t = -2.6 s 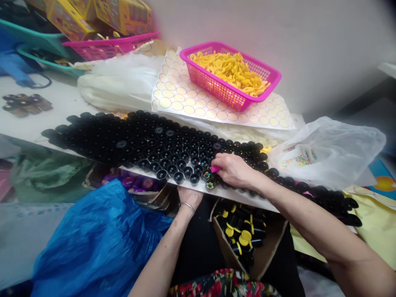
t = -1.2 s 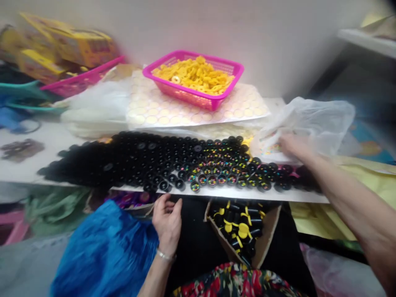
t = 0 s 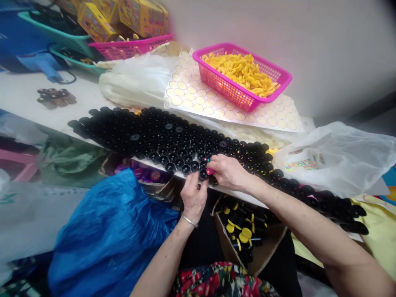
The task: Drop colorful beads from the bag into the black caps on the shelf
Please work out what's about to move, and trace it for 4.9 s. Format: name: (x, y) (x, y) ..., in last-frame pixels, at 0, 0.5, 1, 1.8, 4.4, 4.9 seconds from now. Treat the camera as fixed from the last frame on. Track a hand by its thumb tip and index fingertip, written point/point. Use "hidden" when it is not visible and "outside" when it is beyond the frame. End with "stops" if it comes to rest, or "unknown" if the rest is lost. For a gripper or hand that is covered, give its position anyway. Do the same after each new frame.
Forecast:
small pink scoop: (210, 172) (213, 169) (295, 162) (296, 152) (231, 148) (279, 144)
left hand: (205, 179)/(203, 172) (205, 179)/(202, 172) (206, 178)/(199, 171) (208, 195)/(206, 190) (208, 173)/(208, 168) (211, 174)/(210, 167)
right hand: (214, 172)/(211, 176) (216, 172)/(213, 174) (297, 165)/(292, 165) (290, 160)/(293, 154) (235, 150)/(231, 153) (277, 146)/(274, 146)

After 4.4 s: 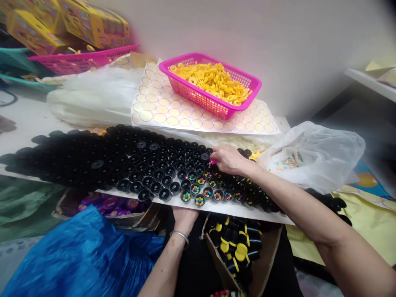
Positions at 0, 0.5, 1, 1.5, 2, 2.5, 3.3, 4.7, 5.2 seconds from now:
small pink scoop: (213, 162) (261, 151) (281, 166) stops
black cap with beads: hidden hidden hidden hidden hidden hidden (213, 198) (213, 160) (216, 155)
left hand: (193, 191)/(194, 184) (198, 192)/(196, 184) (185, 190)/(194, 182) (198, 193)/(198, 187) (197, 203)/(195, 191) (195, 241)/(199, 232) (210, 215)/(203, 196) (194, 228)/(197, 226) (194, 229)/(196, 225)
right hand: (219, 162)/(215, 166) (259, 153)/(256, 153) (226, 150)/(226, 156) (215, 159)/(216, 160) (221, 153)/(220, 157) (225, 164)/(224, 172) (215, 209)/(209, 194) (213, 166)/(213, 163) (217, 160)/(215, 153)

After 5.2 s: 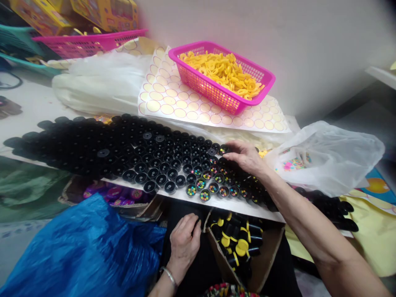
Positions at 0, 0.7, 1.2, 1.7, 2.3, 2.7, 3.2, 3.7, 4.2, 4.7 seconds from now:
small pink scoop: (287, 166) (287, 166) (287, 166) (287, 166) (287, 166) (287, 166) (285, 155) (272, 158) (297, 157) (352, 203)
left hand: (196, 222)/(199, 218) (196, 220)/(199, 218) (196, 221)/(199, 218) (197, 220)/(199, 218) (209, 224)/(212, 222) (253, 239)/(258, 238) (238, 237)/(239, 235) (238, 232)/(239, 231) (240, 232)/(239, 232) (240, 231)/(238, 228)
right hand: (224, 155)/(222, 148) (227, 152)/(224, 140) (225, 154)/(221, 151) (219, 158)/(219, 154) (358, 243)/(356, 238) (308, 172)/(301, 174) (287, 160)/(283, 159) (275, 162)/(269, 162) (295, 163)/(292, 157) (351, 209)/(342, 199)

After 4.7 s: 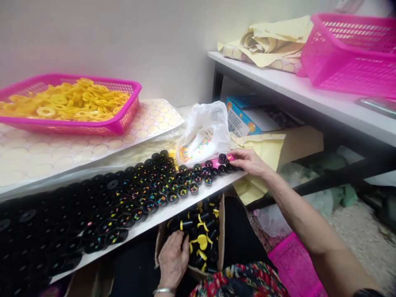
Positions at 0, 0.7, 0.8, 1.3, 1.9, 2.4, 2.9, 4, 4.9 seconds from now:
small pink scoop: (230, 158) (214, 153) (212, 153) (202, 150) (184, 158) (188, 152) (217, 165) hidden (190, 141)
right hand: (230, 163)/(226, 159) (231, 167)/(227, 169) (232, 167)/(227, 169) (203, 151)/(202, 154) (186, 160)/(184, 162) (188, 157)/(187, 154) (220, 168)/(218, 170) (185, 157)/(181, 159) (191, 147)/(192, 143)

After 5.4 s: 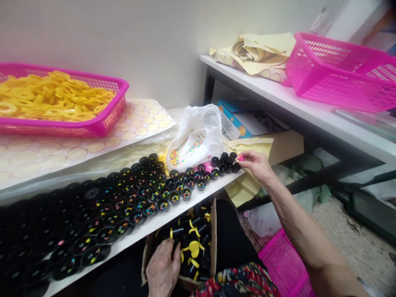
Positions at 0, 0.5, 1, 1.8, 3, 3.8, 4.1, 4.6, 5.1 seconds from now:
small pink scoop: (241, 158) (231, 167) (230, 168) (234, 165) (174, 160) (234, 158) (235, 164) (237, 163) (185, 153)
right hand: (239, 163)/(240, 158) (231, 169)/(229, 169) (231, 168)/(229, 171) (238, 166)/(233, 168) (178, 163)/(175, 162) (232, 162)/(232, 159) (237, 165)/(234, 167) (238, 164)/(235, 166) (189, 157)/(186, 158)

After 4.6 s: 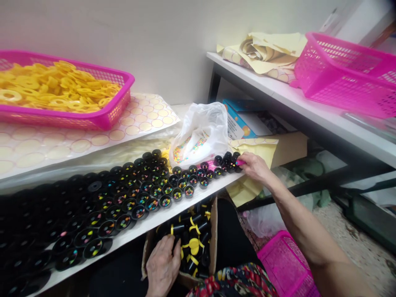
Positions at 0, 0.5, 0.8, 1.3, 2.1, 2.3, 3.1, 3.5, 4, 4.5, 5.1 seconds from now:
small pink scoop: (240, 163) (188, 150) (189, 150) (191, 148) (246, 164) hidden hidden hidden (179, 151) (201, 155) (247, 163)
right hand: (241, 164)/(238, 166) (192, 154)/(189, 155) (183, 162)/(178, 165) (192, 155)/(193, 150) (248, 164)/(246, 169) (248, 165)/(246, 168) (180, 155)/(176, 156) (175, 158)/(172, 159) (177, 156)/(177, 154) (200, 162)/(201, 154) (246, 164)/(243, 166)

